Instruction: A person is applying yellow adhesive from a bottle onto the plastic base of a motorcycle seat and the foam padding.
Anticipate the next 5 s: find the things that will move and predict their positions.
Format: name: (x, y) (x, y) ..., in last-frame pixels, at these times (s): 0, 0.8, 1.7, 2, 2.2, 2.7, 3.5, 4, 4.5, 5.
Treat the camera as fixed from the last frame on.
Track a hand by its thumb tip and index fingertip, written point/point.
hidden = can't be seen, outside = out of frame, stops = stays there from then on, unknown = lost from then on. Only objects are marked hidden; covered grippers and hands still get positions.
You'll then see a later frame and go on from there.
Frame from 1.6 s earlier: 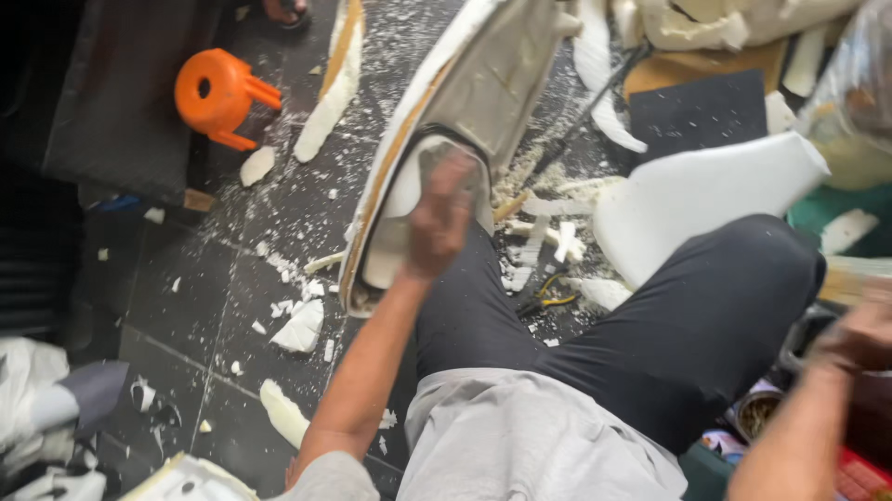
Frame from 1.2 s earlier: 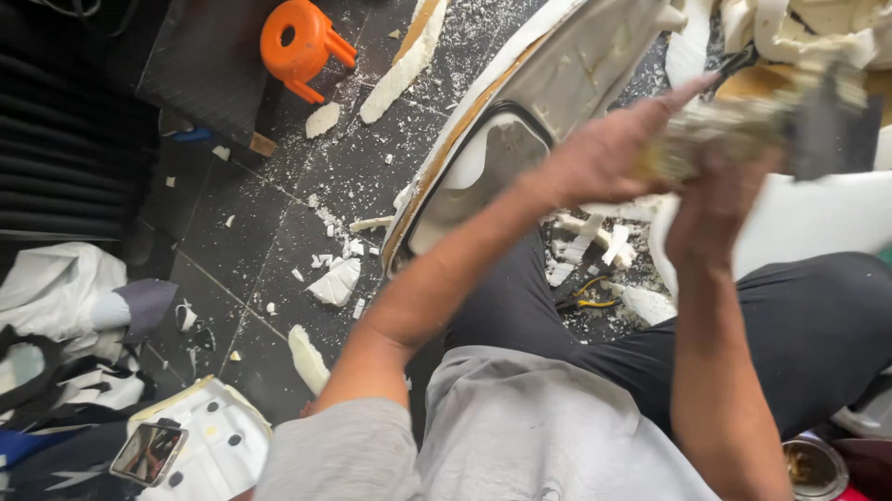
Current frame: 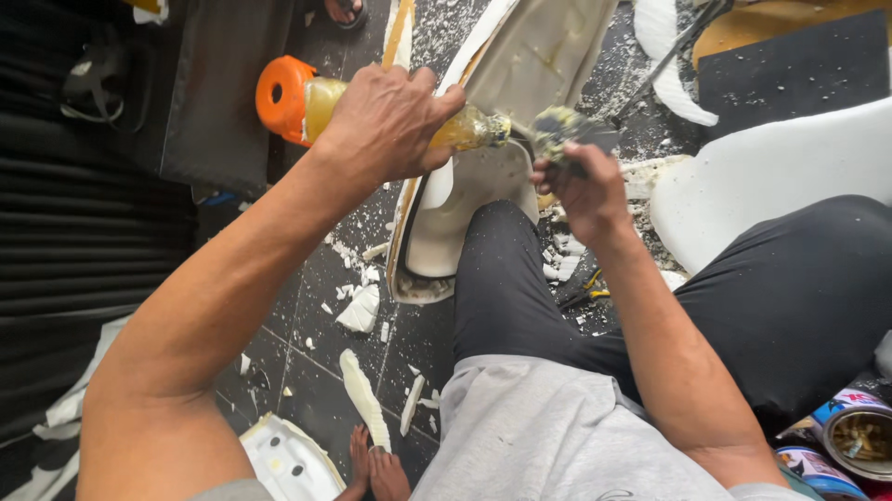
plastic bottle of yellow adhesive: (404, 118) (407, 133) (312, 224) (359, 226) (355, 229) stops
glue-crusted dark scraper: (571, 136) (529, 150) (574, 152) (597, 178) (602, 185) (590, 173) (560, 179) (548, 173) (472, 132) (427, 167)
motorcycle seat with white foam and plastic base: (495, 118) (495, 118) (495, 118) (495, 118) (495, 118) (493, 114) (500, 109) (492, 123) (487, 113) (472, 115)
left hand: (459, 158)/(444, 106) (457, 169)/(417, 124) (321, 217)/(310, 210) (371, 215)/(346, 217) (370, 230)/(351, 224) (428, 181)/(415, 162) (449, 170)/(449, 148) (433, 169)/(444, 153) (426, 163)/(426, 156) (424, 158)/(431, 162)
right hand: (567, 153)/(560, 162) (523, 166)/(521, 178) (588, 169)/(596, 198) (610, 192)/(603, 219) (617, 199)/(611, 222) (605, 181)/(591, 197) (578, 185)/(565, 202) (559, 183)/(553, 200) (472, 149)/(481, 144) (429, 171)/(420, 168)

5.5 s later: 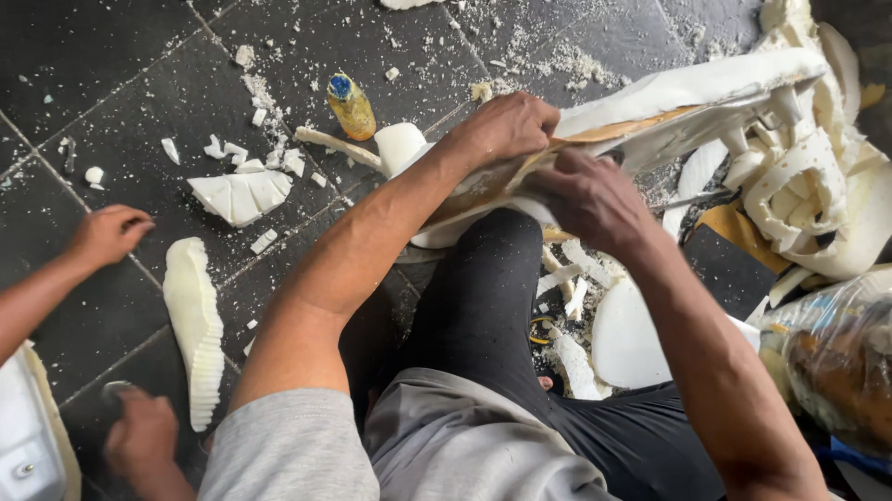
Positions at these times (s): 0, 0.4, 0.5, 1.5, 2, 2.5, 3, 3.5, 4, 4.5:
plastic bottle of yellow adhesive: (351, 109) (351, 109) (351, 109) (351, 109) (351, 109) (351, 109) (351, 109) (360, 96) (573, 106) (602, 136)
glue-crusted dark scraper: (602, 160) (648, 141) (645, 152) (610, 150) (597, 149) (622, 164) (569, 183) (585, 291) (648, 218) (612, 230)
left hand: (548, 141)/(554, 149) (546, 141)/(551, 148) (545, 140)/(549, 147) (531, 141)/(551, 151) (531, 146)/(548, 150) (533, 151)/(545, 153) (455, 138)/(458, 143) (381, 82)/(329, 67) (581, 171)/(605, 97) (589, 212)/(622, 161)
right hand: (560, 178)/(545, 172) (641, 153)/(629, 143) (644, 163)/(630, 152) (565, 160)/(556, 169) (610, 150)/(603, 153) (615, 182)/(616, 174) (555, 199)/(555, 194) (604, 325)/(591, 310) (655, 253)/(641, 236) (599, 248)/(593, 252)

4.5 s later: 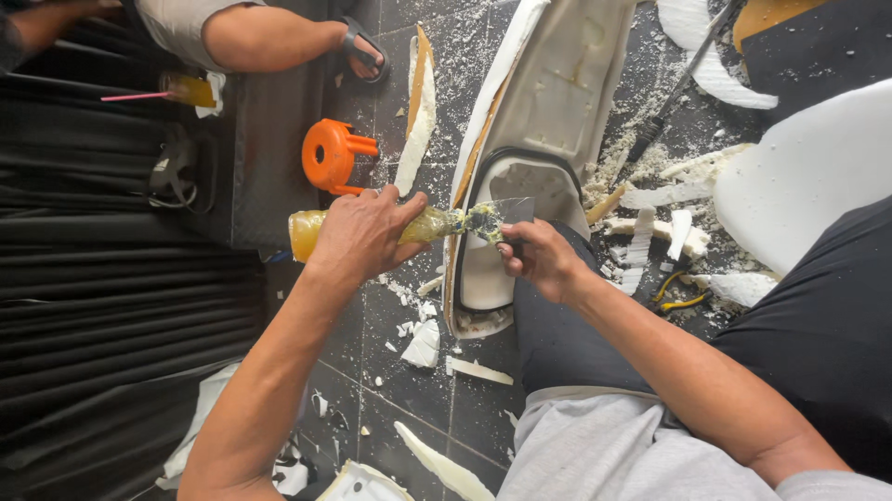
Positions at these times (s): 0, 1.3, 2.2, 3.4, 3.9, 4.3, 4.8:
plastic bottle of yellow adhesive: (374, 228) (369, 246) (405, 261) stops
glue-crusted dark scraper: (502, 218) (494, 234) (510, 196) (463, 193) (465, 234) (479, 190) (484, 196)
left hand: (423, 250)/(419, 210) (392, 248)/(369, 233) (398, 282)/(394, 282) (462, 205)/(470, 199) (456, 208)/(469, 187) stops
right hand: (505, 237)/(510, 240) (508, 245)/(510, 257) (534, 210)/(527, 228) (473, 209)/(474, 223) (472, 254)/(477, 267) (477, 207)/(486, 202) (488, 219)/(492, 222)

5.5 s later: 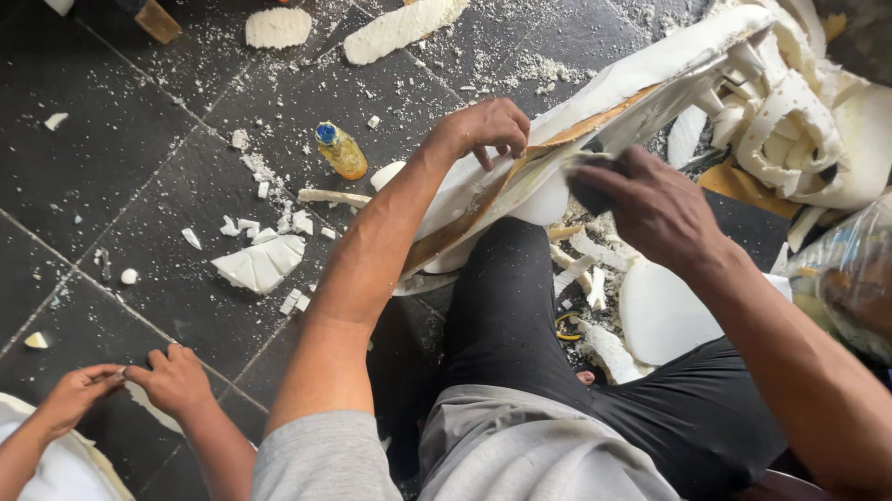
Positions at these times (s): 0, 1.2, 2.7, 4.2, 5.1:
plastic bottle of yellow adhesive: (341, 152) (341, 152) (341, 152) (522, 106) (626, 119)
glue-crusted dark scraper: (594, 181) (516, 200) (541, 215) (633, 207) (667, 213)
left hand: (520, 165)/(542, 151) (522, 162)/(540, 153) (523, 159)/(537, 152) (562, 150)/(537, 99) (673, 192)/(662, 132)
right hand: (615, 203)/(577, 184) (540, 205)/(526, 209) (554, 249)/(530, 229) (633, 228)/(613, 230) (660, 232)/(651, 238)

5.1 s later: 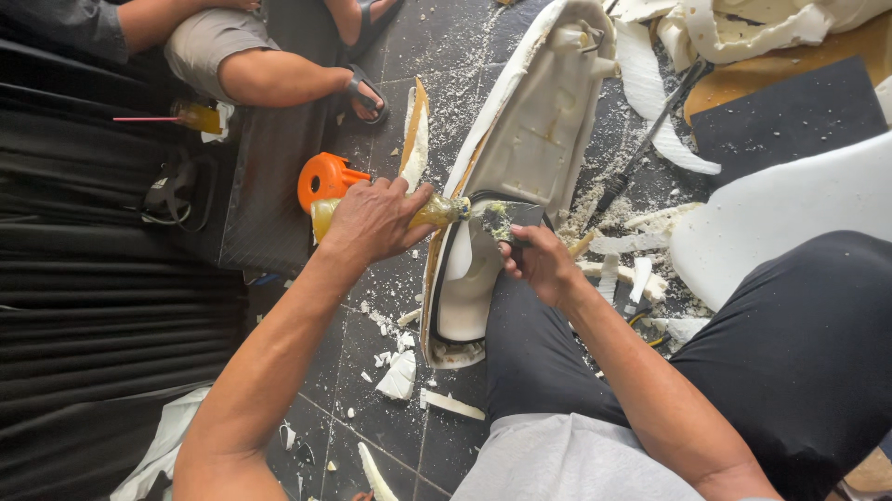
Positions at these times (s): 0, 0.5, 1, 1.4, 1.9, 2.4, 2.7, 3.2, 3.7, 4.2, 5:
plastic bottle of yellow adhesive: (390, 214) (394, 233) (350, 247) (394, 292) (425, 249) stops
glue-crusted dark scraper: (510, 221) (499, 223) (520, 238) (520, 248) (541, 226) (562, 219) (530, 170) (526, 141) (507, 146) (517, 151) (494, 158)
motorcycle seat with white foam and plastic base: (513, 174) (513, 174) (513, 174) (513, 174) (513, 174) (519, 180) (512, 182) (500, 197) stops
left hand: (440, 230)/(426, 198) (445, 249)/(422, 218) (359, 241)/(334, 223) (393, 290)/(368, 289) (371, 312)/(364, 305) (485, 157)/(481, 137) (482, 144)/(481, 137) (469, 137)/(475, 125) (462, 137)/(474, 125) (459, 143)/(474, 123) (466, 146)/(474, 123)
right hand: (515, 237)/(516, 244) (502, 244)/(504, 246) (535, 251)/(532, 267) (541, 260)/(531, 276) (557, 240)/(553, 259) (573, 235)/(578, 257) (539, 183)/(534, 193) (537, 153)/(539, 161) (511, 156)/(513, 160) (527, 166)/(530, 172) (496, 176)/(502, 178)

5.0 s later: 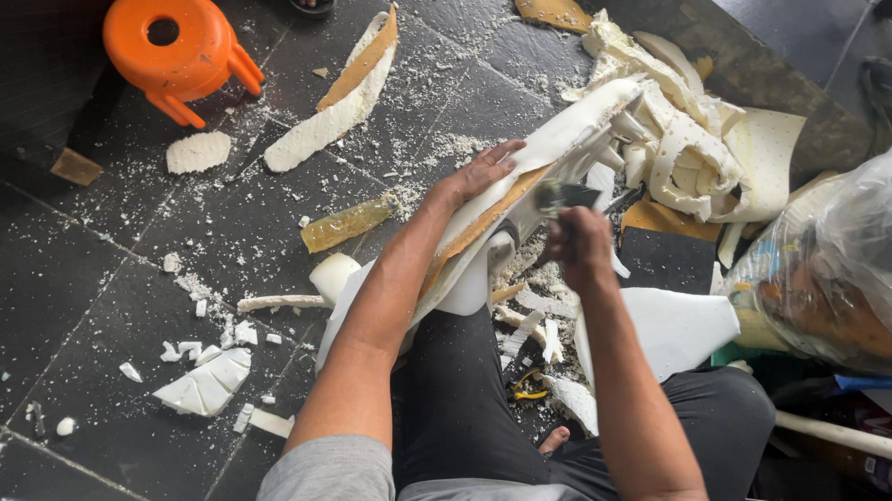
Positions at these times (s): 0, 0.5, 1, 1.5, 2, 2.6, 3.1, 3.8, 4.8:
glue-crusted dark scraper: (564, 198) (539, 175) (584, 152) (563, 185) (573, 188) (550, 203) (570, 188) (539, 205) (526, 201)
right hand: (558, 217)/(560, 222) (551, 188)/(530, 179) (574, 181)/(569, 190) (550, 196)/(556, 202) (554, 193)/(552, 192) (549, 214)/(548, 216) (563, 202)/(565, 207) (557, 211)/(552, 215) (536, 204)/(515, 201)

